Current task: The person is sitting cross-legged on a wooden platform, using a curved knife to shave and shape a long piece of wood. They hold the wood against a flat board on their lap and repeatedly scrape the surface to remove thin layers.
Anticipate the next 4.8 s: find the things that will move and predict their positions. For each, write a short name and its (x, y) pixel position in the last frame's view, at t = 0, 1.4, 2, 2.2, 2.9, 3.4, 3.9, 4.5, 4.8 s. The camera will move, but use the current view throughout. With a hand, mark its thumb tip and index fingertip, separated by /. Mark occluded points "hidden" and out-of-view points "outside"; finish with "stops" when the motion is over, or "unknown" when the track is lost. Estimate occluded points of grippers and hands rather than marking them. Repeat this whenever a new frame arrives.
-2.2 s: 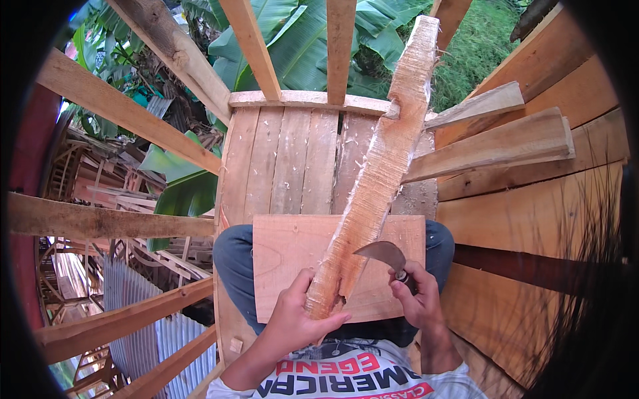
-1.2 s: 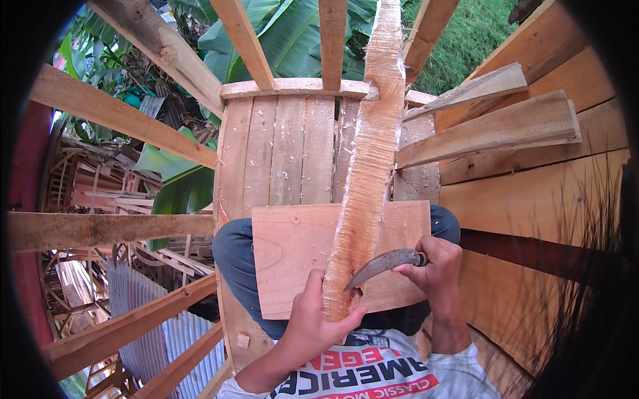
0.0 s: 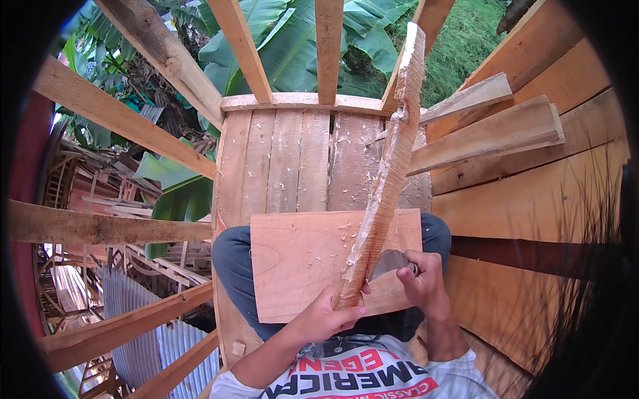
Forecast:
long rough-sawn wooden stick: (389, 180) (415, 208) (389, 190) (401, 198) (385, 198) (385, 195) (387, 205) (399, 205) (393, 217)
curved knife: (397, 261) (457, 186) (390, 255) (412, 230) (397, 240) (389, 256) (398, 227) (407, 234) (481, 193)
left hand: (366, 311)/(369, 294) (371, 344)/(371, 320) (370, 326)/(366, 298) (377, 333)/(374, 305) (375, 329)/(369, 302) (375, 328)/(370, 301) (378, 343)/(377, 314) (381, 348)/(381, 319) (372, 348)/(374, 321)
right hand: (389, 271)/(404, 273) (449, 197)/(454, 222) (381, 266)/(418, 259) (398, 242)/(431, 240) (385, 255)/(422, 248) (382, 262)/(416, 257) (397, 225)/(429, 226) (400, 238)/(432, 241) (464, 208)/(465, 226)

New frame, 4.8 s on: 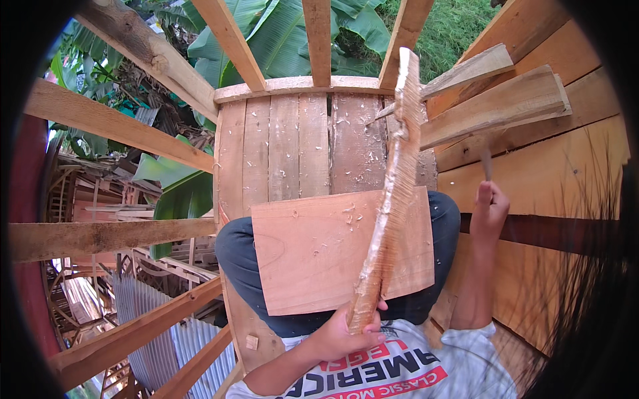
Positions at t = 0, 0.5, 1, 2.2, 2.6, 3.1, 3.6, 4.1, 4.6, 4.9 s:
long rough-sawn wooden stick: (397, 198) (381, 171) (381, 172) (393, 184) (408, 178) (408, 182) (402, 175) (409, 180) (407, 184) (393, 181)
curved knife: (487, 168) (389, 245) (389, 247) (401, 210) (414, 218) (469, 171) (395, 247) (383, 272) (404, 223) (449, 192)
left hand: (385, 336)/(385, 308) (373, 310)/(364, 280) (380, 312)/(371, 282) (388, 321)/(379, 288) (395, 323)/(388, 289) (387, 327)/(381, 294) (359, 331)/(363, 293) (353, 332)/(361, 295) (356, 329)/(364, 291) (347, 332)/(358, 295)
right hand: (470, 184)/(473, 203) (384, 258)/(418, 248) (383, 256)/(418, 247) (391, 226)/(427, 221) (400, 236)/(436, 230) (459, 186)/(466, 209) (419, 275)/(415, 258) (411, 278)/(408, 252) (415, 269)/(412, 246) (438, 242)/(437, 224)

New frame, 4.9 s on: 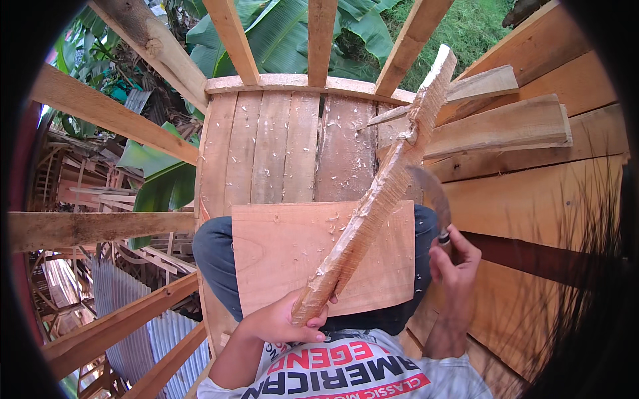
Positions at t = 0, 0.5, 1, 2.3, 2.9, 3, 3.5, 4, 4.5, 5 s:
long rough-sawn wooden stick: (385, 193) (391, 195) (392, 196) (379, 189) (396, 198) (394, 200) (403, 195) (408, 194) (398, 192) (403, 201)
curved knife: (440, 208) (393, 236) (446, 199) (384, 230) (391, 236) (382, 243) (446, 214) (397, 235) (380, 260) (383, 254)
left hand: (326, 341)/(338, 305) (331, 341)/(341, 303) (329, 342)/(337, 305) (327, 339)/(337, 298) (333, 346)/(345, 308) (331, 346)/(341, 309) (334, 349)/(346, 310) (337, 344)/(349, 303) (331, 343)/(343, 305) (337, 348)/(349, 312)
right hand: (424, 257)/(425, 239) (404, 282)/(400, 259) (437, 244)/(437, 223) (398, 273)/(398, 248) (402, 281)/(396, 260) (398, 284)/(388, 266) (424, 257)/(425, 245) (397, 278)/(394, 263) (402, 284)/(396, 268) (405, 282)/(399, 269)

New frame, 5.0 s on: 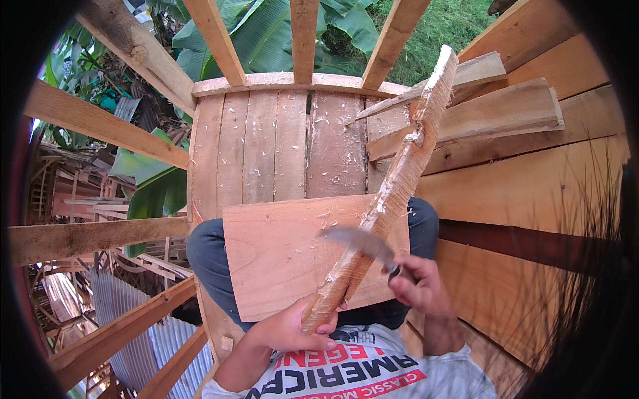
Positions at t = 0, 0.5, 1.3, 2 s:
long rough-sawn wooden stick: (394, 195) (381, 190) (395, 192) (404, 192)
curved knife: (376, 248) (429, 224) (394, 225) (386, 248)
right hand: (401, 276)/(394, 263) (421, 267)/(419, 251) (402, 267)/(397, 256) (399, 281)/(388, 278)

